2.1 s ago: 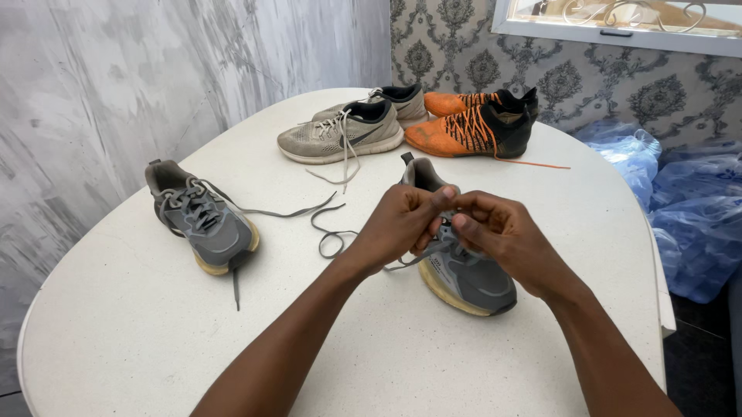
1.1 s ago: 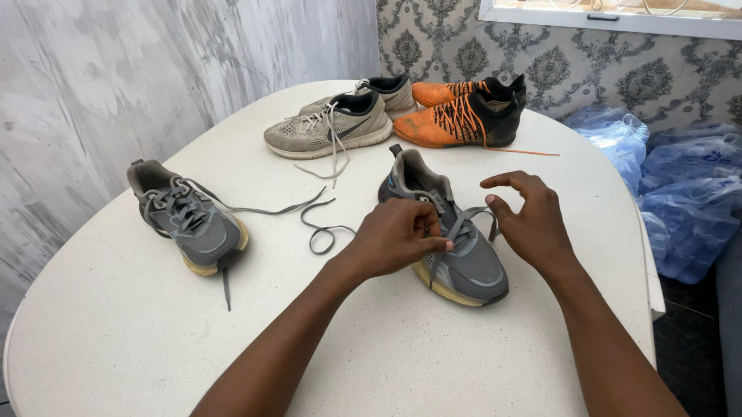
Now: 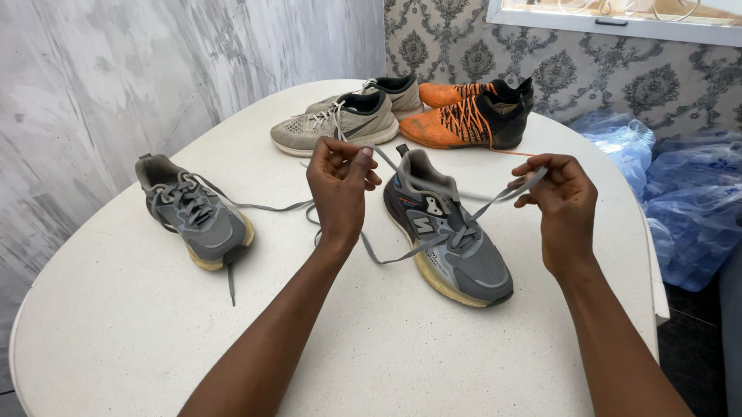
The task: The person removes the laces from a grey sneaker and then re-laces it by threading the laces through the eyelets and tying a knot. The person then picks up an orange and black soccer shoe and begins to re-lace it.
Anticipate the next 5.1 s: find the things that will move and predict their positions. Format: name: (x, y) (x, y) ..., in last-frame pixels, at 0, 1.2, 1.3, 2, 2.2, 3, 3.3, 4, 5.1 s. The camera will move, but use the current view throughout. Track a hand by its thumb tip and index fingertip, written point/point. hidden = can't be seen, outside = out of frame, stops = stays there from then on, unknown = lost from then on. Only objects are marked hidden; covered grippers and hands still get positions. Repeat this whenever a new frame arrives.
grey shoelace: (464, 199) (456, 215) (454, 215) (442, 224) (442, 225) (439, 230) (438, 229) (398, 218) (401, 217)
left hand: (367, 147)/(359, 151) (430, 222)/(451, 194) (429, 222)/(446, 198) (428, 225)/(438, 211) (432, 225)/(442, 206) (433, 235)/(433, 226) (429, 228)/(430, 229) (326, 202)/(320, 210) (359, 198)/(357, 217)
right hand: (530, 176)/(529, 165) (473, 206)/(469, 202) (465, 212)/(463, 207) (453, 226)/(452, 221) (451, 226)/(451, 225) (444, 227)/(448, 230) (439, 229)/(444, 229) (457, 215)/(456, 232) (460, 218)/(458, 227)

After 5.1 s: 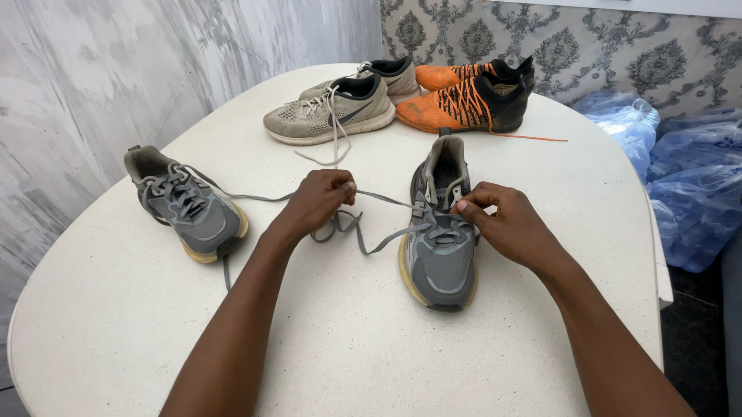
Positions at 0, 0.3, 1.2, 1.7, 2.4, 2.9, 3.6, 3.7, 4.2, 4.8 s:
grey sneaker with yellowish sole: (441, 229) (440, 228) (440, 229) (422, 226) (418, 224) (417, 225) (416, 224) (416, 225) (416, 224) (409, 220)
grey shoelace: (397, 204) (395, 208) (419, 209) (399, 204) (384, 200) (413, 211) (412, 210) (413, 211) (414, 213) (402, 206)
left hand: (353, 185)/(351, 205) (344, 198)/(337, 201) (393, 179)/(396, 193) (380, 190)/(378, 199) (355, 186)/(347, 183) (410, 213)/(411, 206) (403, 201)/(406, 205) (403, 203)/(408, 197) (409, 208)/(408, 207) (385, 194)/(389, 197)
right hand: (457, 205)/(456, 214) (460, 205)/(456, 214) (473, 191)/(474, 184) (452, 212)/(434, 185) (441, 219)/(441, 198) (443, 214)/(438, 199) (424, 218)/(423, 208) (421, 217)/(424, 210) (431, 214)/(422, 204) (417, 204)/(420, 198)

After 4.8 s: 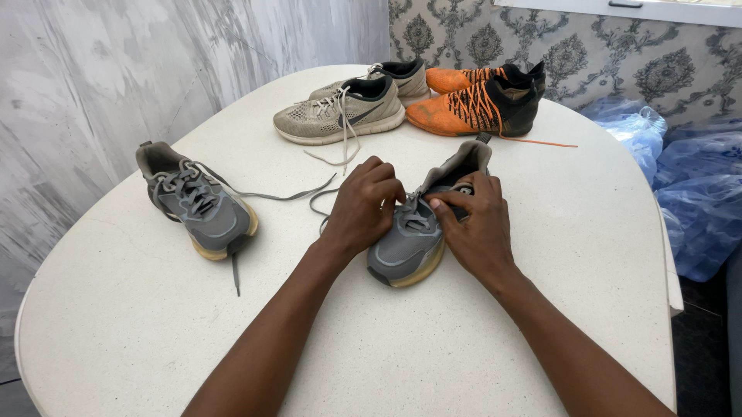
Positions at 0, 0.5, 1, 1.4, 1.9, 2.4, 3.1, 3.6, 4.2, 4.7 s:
grey sneaker with yellowish sole: (420, 222) (426, 224) (452, 239) (451, 239) (448, 236) (449, 235) (451, 234) (452, 231) (452, 233) (446, 237)
grey shoelace: (414, 208) (426, 212) (448, 227) (444, 225) (436, 223) (442, 225) (444, 224) (445, 220) (435, 217) (425, 214)
left hand: (396, 196)/(401, 200) (424, 205)/(420, 201) (441, 222)/(431, 224) (440, 219)/(431, 224) (429, 207)/(424, 210) (438, 221)/(430, 222) (439, 222)/(431, 224) (439, 223)/(429, 223) (427, 217)/(429, 188) (415, 211)/(415, 190)
right hand: (429, 206)/(431, 200) (433, 220)/(441, 213) (452, 230)/(459, 225) (447, 225)/(452, 221) (460, 216)/(452, 214) (472, 209)/(466, 203) (460, 217)/(463, 204) (459, 212)/(461, 200) (446, 211)/(446, 203) (436, 222)/(440, 209)

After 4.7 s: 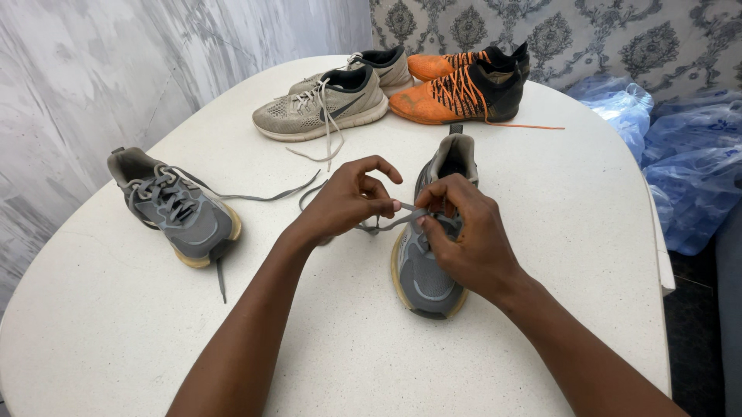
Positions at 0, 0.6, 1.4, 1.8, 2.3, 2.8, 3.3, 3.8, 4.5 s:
grey shoelace: (408, 213) (450, 210) (470, 174) (456, 182) (456, 206) (445, 184) (429, 182) (444, 198) (439, 207)
left hand: (398, 210)/(397, 188) (445, 216)/(453, 179) (390, 186)/(387, 197) (407, 184)/(404, 166) (455, 208)/(461, 182) (422, 190)/(418, 194) (384, 193)/(377, 198) (440, 181)/(456, 168) (433, 203)/(432, 202)
right hand: (419, 221)/(422, 208) (453, 189)/(458, 182) (621, 127)/(590, 139) (514, 152)/(494, 157) (444, 186)/(428, 185) (475, 165)/(452, 171) (478, 164)/(471, 161) (444, 187)/(454, 174) (460, 193)/(452, 166)

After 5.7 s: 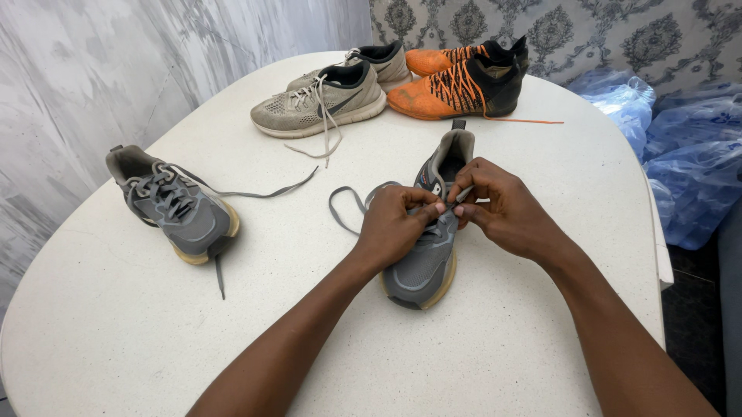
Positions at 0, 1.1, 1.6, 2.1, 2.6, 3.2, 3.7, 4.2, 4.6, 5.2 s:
grey sneaker with yellowish sole: (427, 234) (438, 230) (443, 230) (443, 229) (440, 230) (442, 228) (447, 229) (458, 226) (463, 224) (451, 224)
grey shoelace: (448, 206) (470, 194) (484, 193) (452, 209) (467, 197) (456, 204) (447, 202) (453, 201) stops
left hand: (442, 208)/(442, 208) (442, 212)/(439, 211) (447, 218)/(442, 217) (446, 213)/(441, 216) (447, 215)/(438, 216) (440, 192)/(432, 211) (412, 164)/(398, 207) (416, 172)/(410, 203) (428, 183)/(416, 207) (433, 189)/(417, 216)
right hand: (453, 211)/(451, 200) (511, 163)/(511, 168) (583, 129)/(580, 135) (464, 196)/(480, 200) (497, 162)/(491, 186) (472, 186)/(478, 199) (478, 195)/(478, 210) (513, 165)/(502, 180) (478, 191)/(480, 198) (483, 180)/(485, 187)

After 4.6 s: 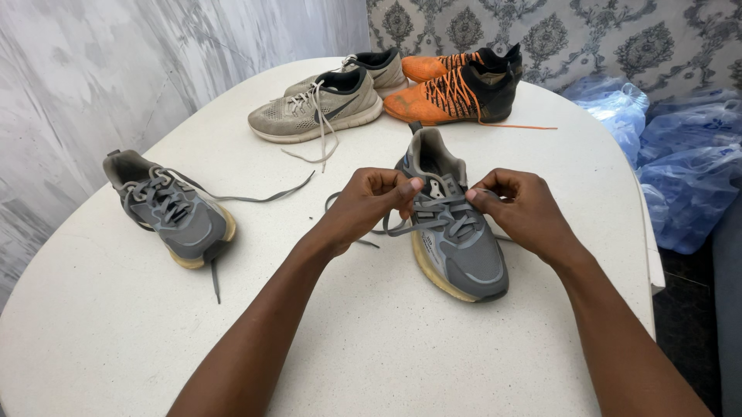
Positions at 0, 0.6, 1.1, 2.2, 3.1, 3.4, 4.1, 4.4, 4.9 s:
left hand: (421, 187)/(410, 210) (426, 193)/(411, 219) (430, 202)/(417, 220) (432, 208)/(424, 218) (435, 210)/(431, 214) (438, 211)/(431, 216) (445, 218)/(438, 221) (443, 217)/(438, 219) (429, 213)/(416, 209)
right hand: (470, 195)/(473, 201) (475, 184)/(478, 191) (500, 169)/(492, 178) (472, 187)/(477, 193) (483, 176)/(478, 185) (476, 182)/(473, 190) (469, 191)/(471, 197) (472, 184)/(468, 192) (467, 189)/(466, 193)

